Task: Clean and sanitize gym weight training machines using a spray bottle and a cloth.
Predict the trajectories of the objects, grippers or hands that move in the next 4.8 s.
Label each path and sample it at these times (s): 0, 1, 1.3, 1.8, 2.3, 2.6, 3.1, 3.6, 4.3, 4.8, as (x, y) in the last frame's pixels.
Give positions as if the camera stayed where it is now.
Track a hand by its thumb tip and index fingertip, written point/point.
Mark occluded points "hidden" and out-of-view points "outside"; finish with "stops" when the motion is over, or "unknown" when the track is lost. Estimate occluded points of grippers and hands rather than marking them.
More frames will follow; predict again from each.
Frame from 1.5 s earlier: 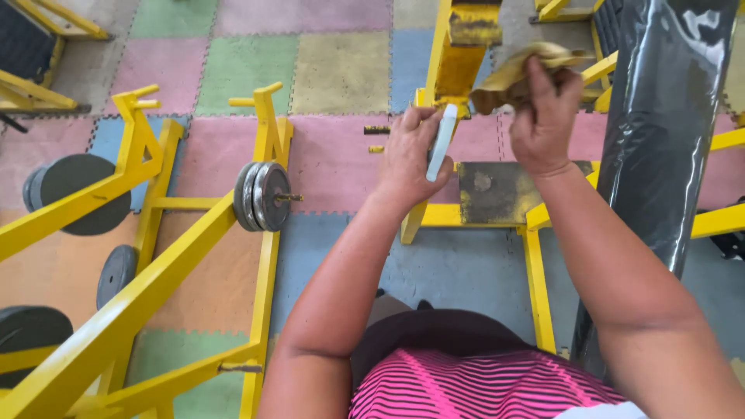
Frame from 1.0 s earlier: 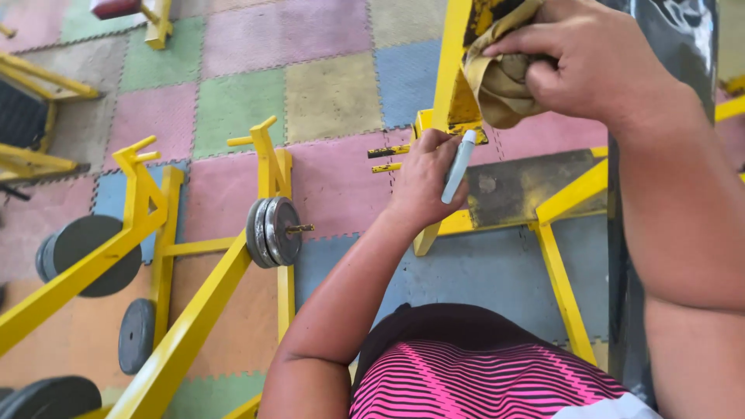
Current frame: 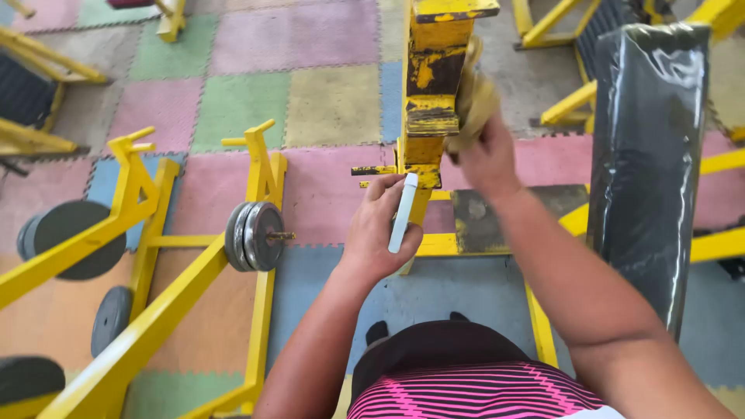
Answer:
translucent spray bottle with pale blue nozzle: (402, 221) (453, 184) (421, 171) (387, 145) (374, 146) (375, 148) (413, 297) outside outside outside
yellow-tan cleaning cloth: (474, 100) (477, 64) (482, 77) (464, 45) (510, 64) (542, 118) (589, 197) outside outside outside
left hand: (410, 224)/(410, 178) (469, 183)/(448, 148) (438, 170)/(417, 123) (403, 146)/(394, 88) (385, 152)/(389, 90) (385, 156)/(392, 94) (427, 310)/(450, 269) outside outside outside
right hand: (454, 127)/(459, 99) (471, 93)/(467, 64) (495, 89)/(492, 61) (474, 22)/outside (552, 58)/(571, 33) (568, 76)/(575, 50) (682, 228)/(667, 196) outside outside outside

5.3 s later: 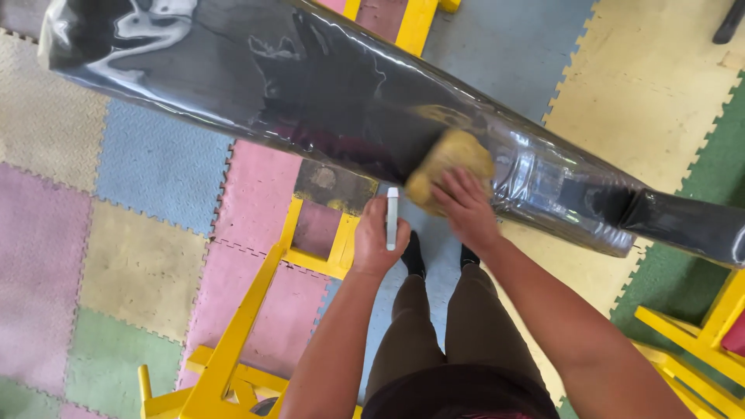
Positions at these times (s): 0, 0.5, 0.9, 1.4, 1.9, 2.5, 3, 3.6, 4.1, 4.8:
translucent spray bottle with pale blue nozzle: (392, 230) (374, 228) (389, 226) (398, 235) (403, 238) (389, 234) (460, 232) (513, 193) (466, 224) (464, 224)
yellow-tan cleaning cloth: (452, 166) (400, 131) (466, 120) (384, 92) (549, 151) (366, 104) (555, 169) (591, 133) (492, 135) (513, 148)
left hand: (398, 217)/(390, 194) (381, 213)/(374, 191) (396, 212)/(388, 193) (407, 225)/(400, 207) (411, 228)/(404, 207) (401, 222)/(383, 209) (473, 221)/(462, 202) (528, 189)/(517, 174) (481, 215)/(472, 200) (477, 215)/(473, 197)
right hand: (450, 205)/(433, 185) (397, 179)/(382, 159) (457, 144)/(465, 117) (381, 123)/(385, 90) (535, 164)/(541, 148) (383, 160)/(361, 139) (562, 205)/(542, 194) (591, 147)/(603, 133) (503, 172)/(499, 145) (520, 184)/(510, 163)

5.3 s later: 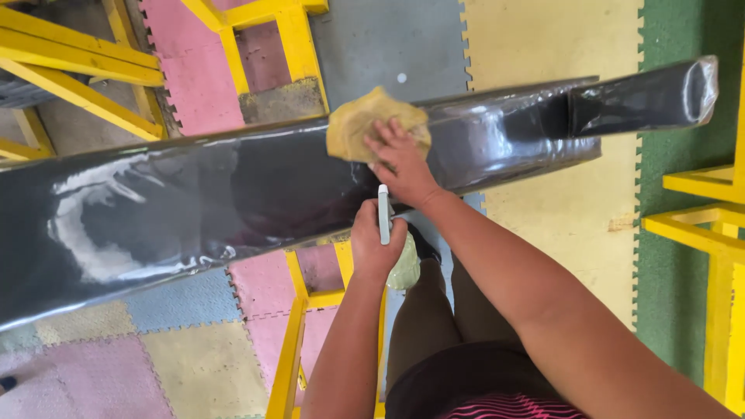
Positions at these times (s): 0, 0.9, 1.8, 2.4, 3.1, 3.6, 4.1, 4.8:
translucent spray bottle with pale blue nozzle: (385, 230) (405, 247) (339, 263) (327, 258) (389, 270) (441, 252) (447, 260) (472, 268)
yellow-tan cleaning cloth: (372, 128) (344, 148) (310, 141) (458, 117) (462, 165) (422, 143) (499, 154) (512, 153)
left hand: (397, 217)/(384, 207) (419, 235)/(408, 221) (353, 248)/(341, 237) (339, 246)/(328, 234) (399, 256)/(388, 238) (454, 242)/(441, 224) (458, 246)/(447, 231) (483, 258)/(473, 241)
right hand: (382, 163)/(372, 135) (367, 171)/(356, 153) (325, 179)/(310, 153) (440, 150)/(447, 134) (464, 200)/(455, 179) (429, 180)/(423, 170) (504, 178)/(496, 160) (509, 182)/(500, 163)

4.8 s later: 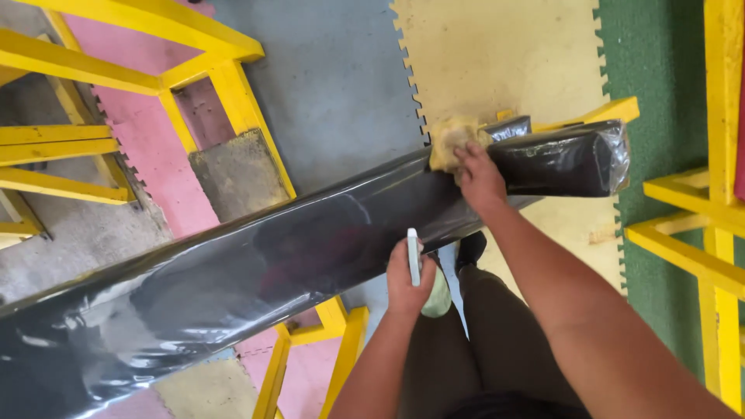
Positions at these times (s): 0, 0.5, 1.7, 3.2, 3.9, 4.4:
translucent spray bottle with pale blue nozzle: (416, 270) (414, 274) (412, 268) (459, 241) (470, 244) (463, 249)
yellow-tan cleaning cloth: (456, 142) (389, 165) (445, 201) (481, 156) (492, 159) (388, 162)
left hand: (426, 259)/(415, 242) (426, 262)/(420, 246) (421, 252)/(410, 237) (466, 234)/(452, 210) (477, 230)/(457, 205) (466, 237)/(441, 213)
right hand: (457, 173)/(445, 154) (410, 173)/(406, 164) (455, 220)/(448, 208) (493, 184)/(479, 165) (509, 160)/(488, 150) (393, 166)/(387, 152)

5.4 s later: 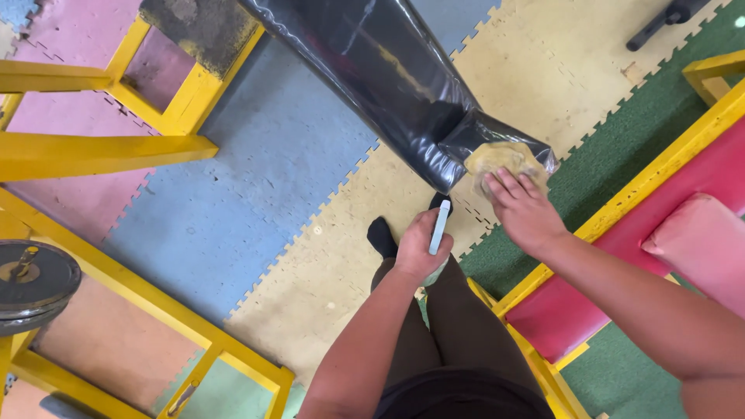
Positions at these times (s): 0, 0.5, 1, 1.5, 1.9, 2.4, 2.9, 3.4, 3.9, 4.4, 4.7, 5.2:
translucent spray bottle with pale blue nozzle: (436, 237) (422, 246) (427, 230) (421, 229) (421, 220) (412, 218) (410, 228) (415, 236) (374, 215) (393, 247) (435, 242) (527, 295)
yellow-tan cleaning cloth: (503, 169) (411, 95) (483, 183) (450, 151) (476, 84) (472, 160) (489, 132) (523, 192) (413, 139) (478, 268) (496, 292) (591, 402)
left hand: (445, 237)/(441, 211) (435, 239)/(427, 215) (437, 221)/(433, 197) (434, 220)/(428, 196) (434, 211)/(428, 188) (424, 215)/(420, 190) (421, 226)/(425, 203) (428, 232)/(432, 212) (388, 212)/(388, 191) (408, 243)/(412, 222) (451, 249)/(466, 224) (537, 318)/(579, 314)
right hand: (501, 213)/(495, 199) (428, 125)/(410, 106) (490, 200)/(485, 187) (447, 151)/(460, 147) (462, 122)/(473, 100) (447, 172)/(476, 162) (474, 140)/(492, 128) (502, 199)/(519, 191) (405, 178)/(404, 156) (481, 280)/(485, 266) (514, 310)/(515, 293) outside

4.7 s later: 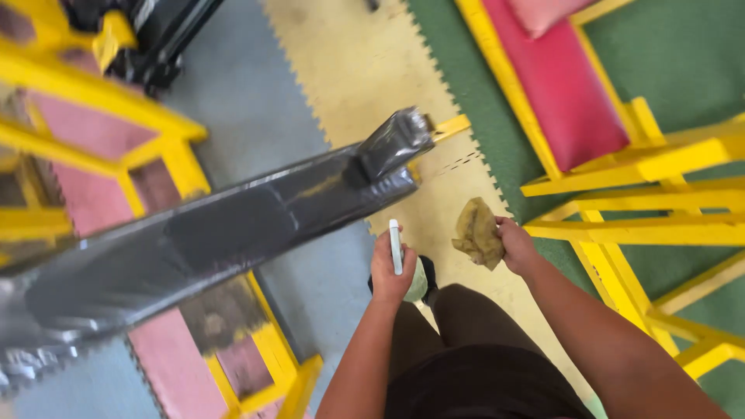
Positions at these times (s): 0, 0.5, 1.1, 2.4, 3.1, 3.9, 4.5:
translucent spray bottle with pale blue nozzle: (398, 260) (446, 226) (744, 161) outside outside outside outside
yellow-tan cleaning cloth: (477, 233) (544, 225) outside outside outside outside outside
left hand: (409, 251)/(398, 231) (463, 228)/(474, 201) outside outside outside outside outside
right hand: (497, 228)/(486, 220) (606, 230)/(579, 199) outside outside outside outside outside

